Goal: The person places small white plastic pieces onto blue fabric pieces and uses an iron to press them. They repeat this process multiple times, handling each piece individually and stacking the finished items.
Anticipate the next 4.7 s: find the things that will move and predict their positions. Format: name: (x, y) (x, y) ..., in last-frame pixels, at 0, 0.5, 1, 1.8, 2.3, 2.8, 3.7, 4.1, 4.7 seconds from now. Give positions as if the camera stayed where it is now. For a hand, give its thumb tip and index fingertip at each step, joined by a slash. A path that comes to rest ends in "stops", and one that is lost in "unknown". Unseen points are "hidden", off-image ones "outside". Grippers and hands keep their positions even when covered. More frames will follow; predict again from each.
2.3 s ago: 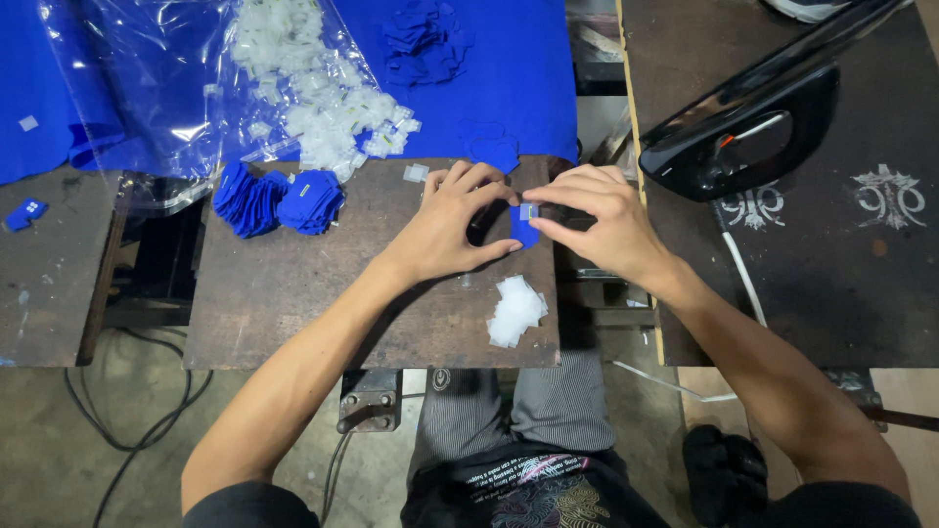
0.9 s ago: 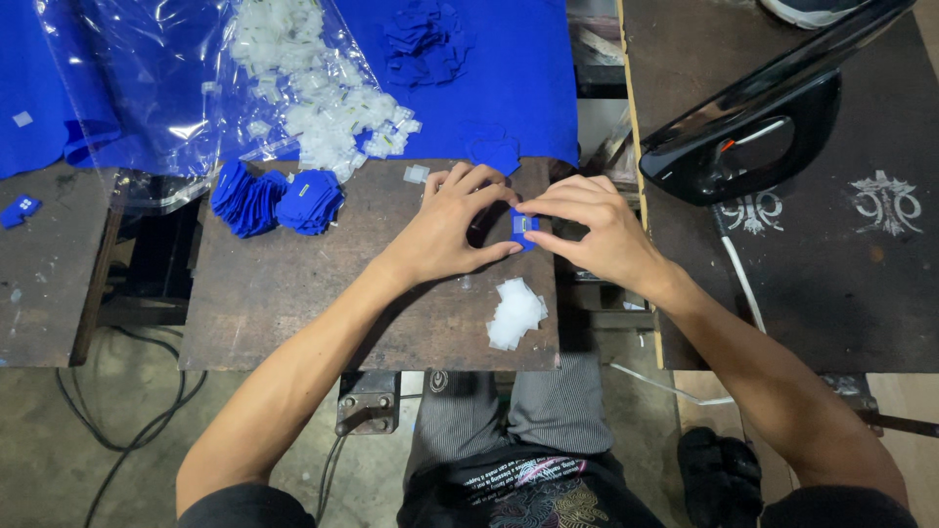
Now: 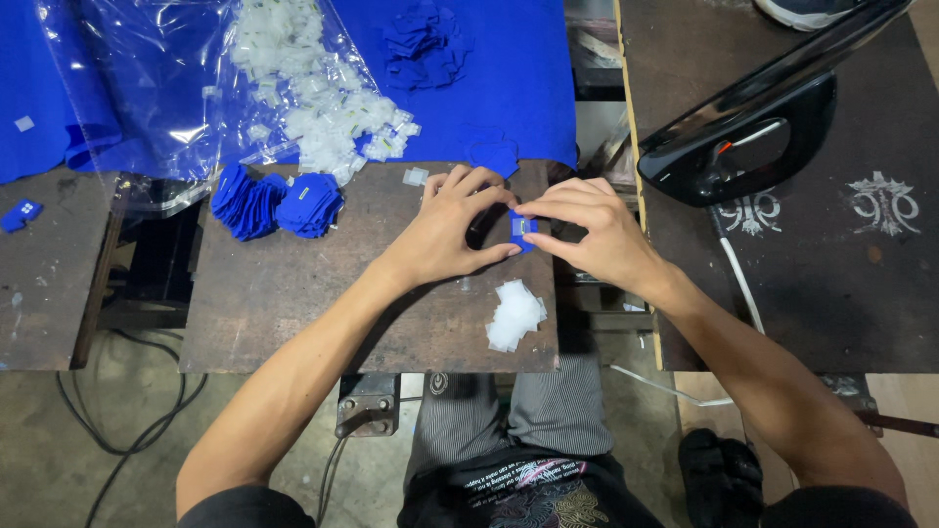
black clothes iron: (756, 116) (756, 116) (756, 116) (756, 116) (756, 116) (756, 116) (755, 119) (750, 116) (665, 212)
right hand: (527, 235)/(520, 211) (526, 234)/(520, 211) (527, 234)/(519, 210) (528, 236)/(534, 229) (529, 236)/(528, 220) (556, 217)/(556, 200) (770, 143)/(793, 148) (784, 124)/(783, 130) (658, 210)/(649, 150)

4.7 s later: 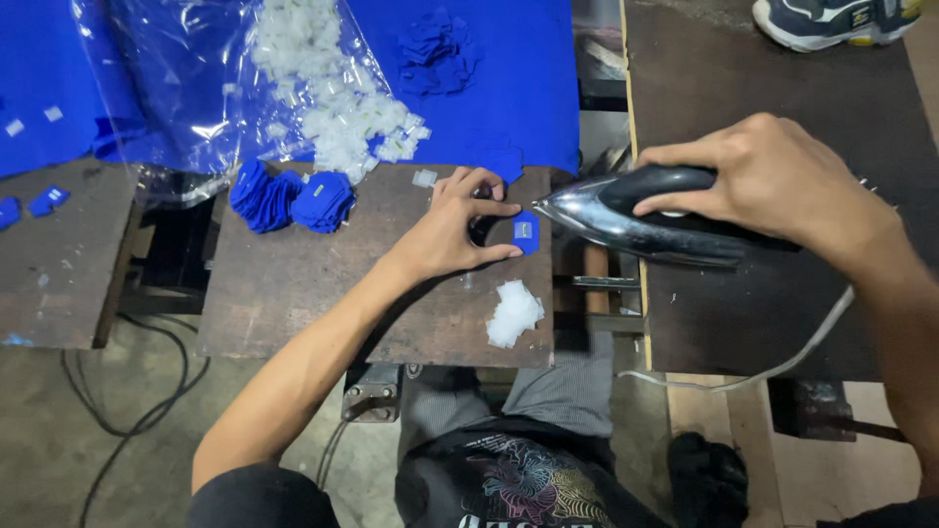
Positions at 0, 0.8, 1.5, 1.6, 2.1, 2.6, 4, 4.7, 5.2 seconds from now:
black clothes iron: (660, 220) (639, 231) (639, 230) (637, 228) (637, 229) (637, 226) (639, 225) (638, 222) (640, 234)
right hand: (654, 218)/(648, 161) (625, 230)/(617, 178) (622, 229)/(610, 180) (624, 229)/(609, 180) (628, 232)/(611, 180) (630, 228)/(607, 183) (630, 230)/(610, 177) (626, 227)/(610, 176) (638, 234)/(610, 185)

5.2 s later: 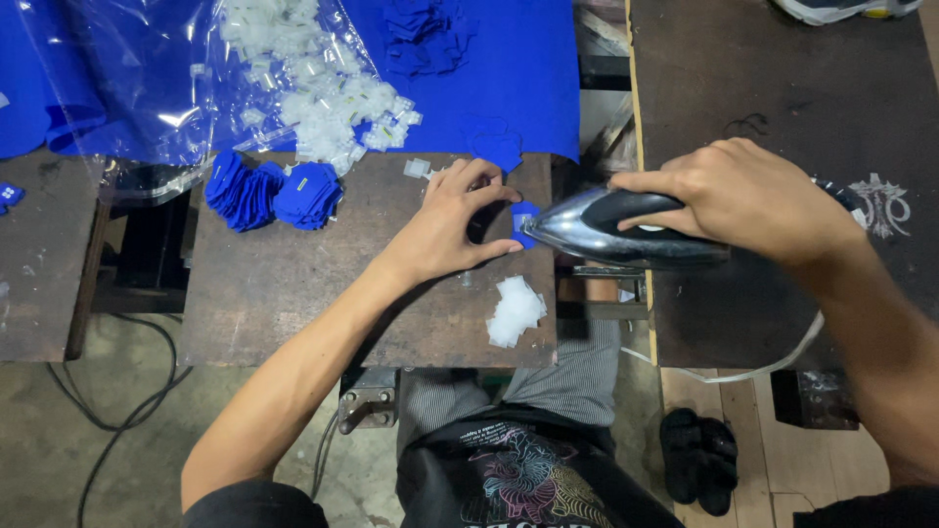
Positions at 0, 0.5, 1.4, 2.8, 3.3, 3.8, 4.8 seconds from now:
black clothes iron: (647, 229) (743, 102) (758, 126) stops
left hand: (523, 248)/(520, 203) (524, 247)/(510, 205) (524, 248)/(522, 205) (520, 250)/(528, 204) (533, 237)/(521, 193) (524, 228)/(522, 186) (525, 238)/(529, 189)
right hand: (644, 228)/(614, 176) (763, 75)/(806, 93) (779, 136)/(785, 150) (535, 240)/(533, 196) (555, 212)/(553, 193) (551, 231)/(540, 215) (543, 232)/(542, 222)

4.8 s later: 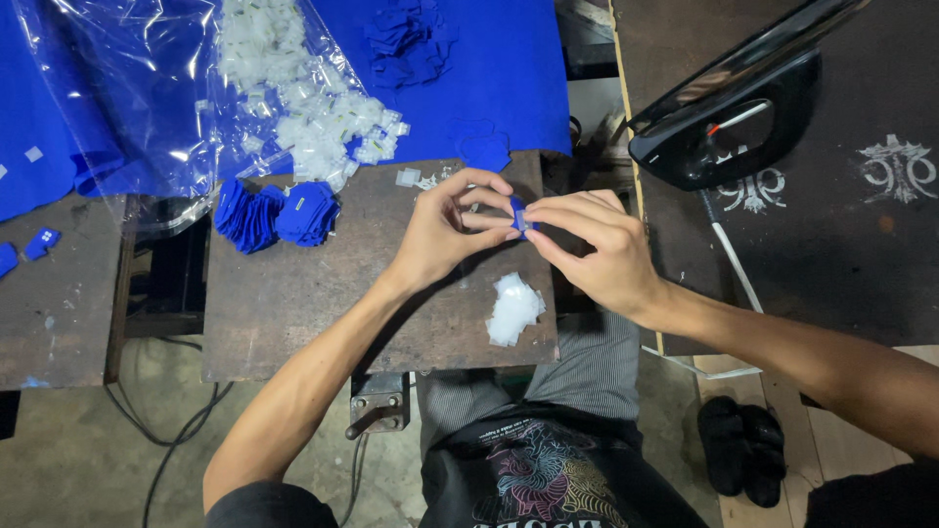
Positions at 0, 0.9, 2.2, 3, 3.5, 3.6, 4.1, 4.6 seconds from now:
small blue fabric piece: (518, 219) (470, 182) (294, 209) stops
small translucent plastic label: (522, 221) (510, 291) hidden hidden hidden hidden hidden hidden
small blue fabric piece: hidden hidden (484, 160) (480, 166) (502, 220) (507, 227) (510, 229) (517, 229)
left hand: (513, 237)/(512, 188) (467, 194)/(464, 167) (408, 199)/(417, 184) (453, 216)/(452, 206) (450, 215)/(453, 207) (450, 215)/(453, 207) (440, 205)/(442, 197) (363, 160)/(361, 154)
right hand: (528, 229)/(524, 220) (525, 304)/(515, 299) (531, 247)/(529, 238) (475, 183)/(483, 170) (509, 228)/(510, 220) (513, 236)/(514, 228) (520, 239)/(514, 225) (550, 223)/(534, 213)

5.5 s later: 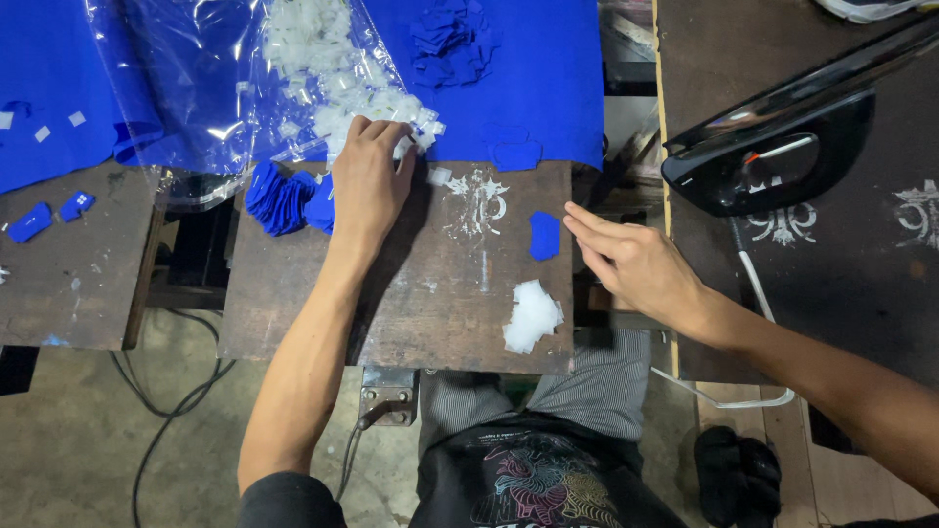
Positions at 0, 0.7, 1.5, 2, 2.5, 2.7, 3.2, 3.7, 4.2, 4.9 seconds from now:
small translucent plastic label: (402, 148) (541, 231) (570, 225) (574, 223) (556, 234) (554, 235) (546, 241) (556, 234) stops
left hand: (411, 152)/(409, 137) (542, 246)/(546, 233) (491, 187)/(493, 170) (446, 157)/(456, 152) (549, 239)/(556, 223) (546, 240)/(555, 222) (548, 235)/(558, 210) (552, 244)/(555, 201) (540, 240)/(547, 201) (542, 261)/(542, 221)
right hand: (586, 245)/(561, 225) (565, 230)/(560, 204) (576, 228)/(571, 208) (576, 230)/(563, 206) (564, 240)/(559, 205) (561, 242)/(557, 211) (552, 252)/(551, 224) (562, 242)/(560, 216) (558, 244)/(555, 230) (555, 238)/(553, 231)

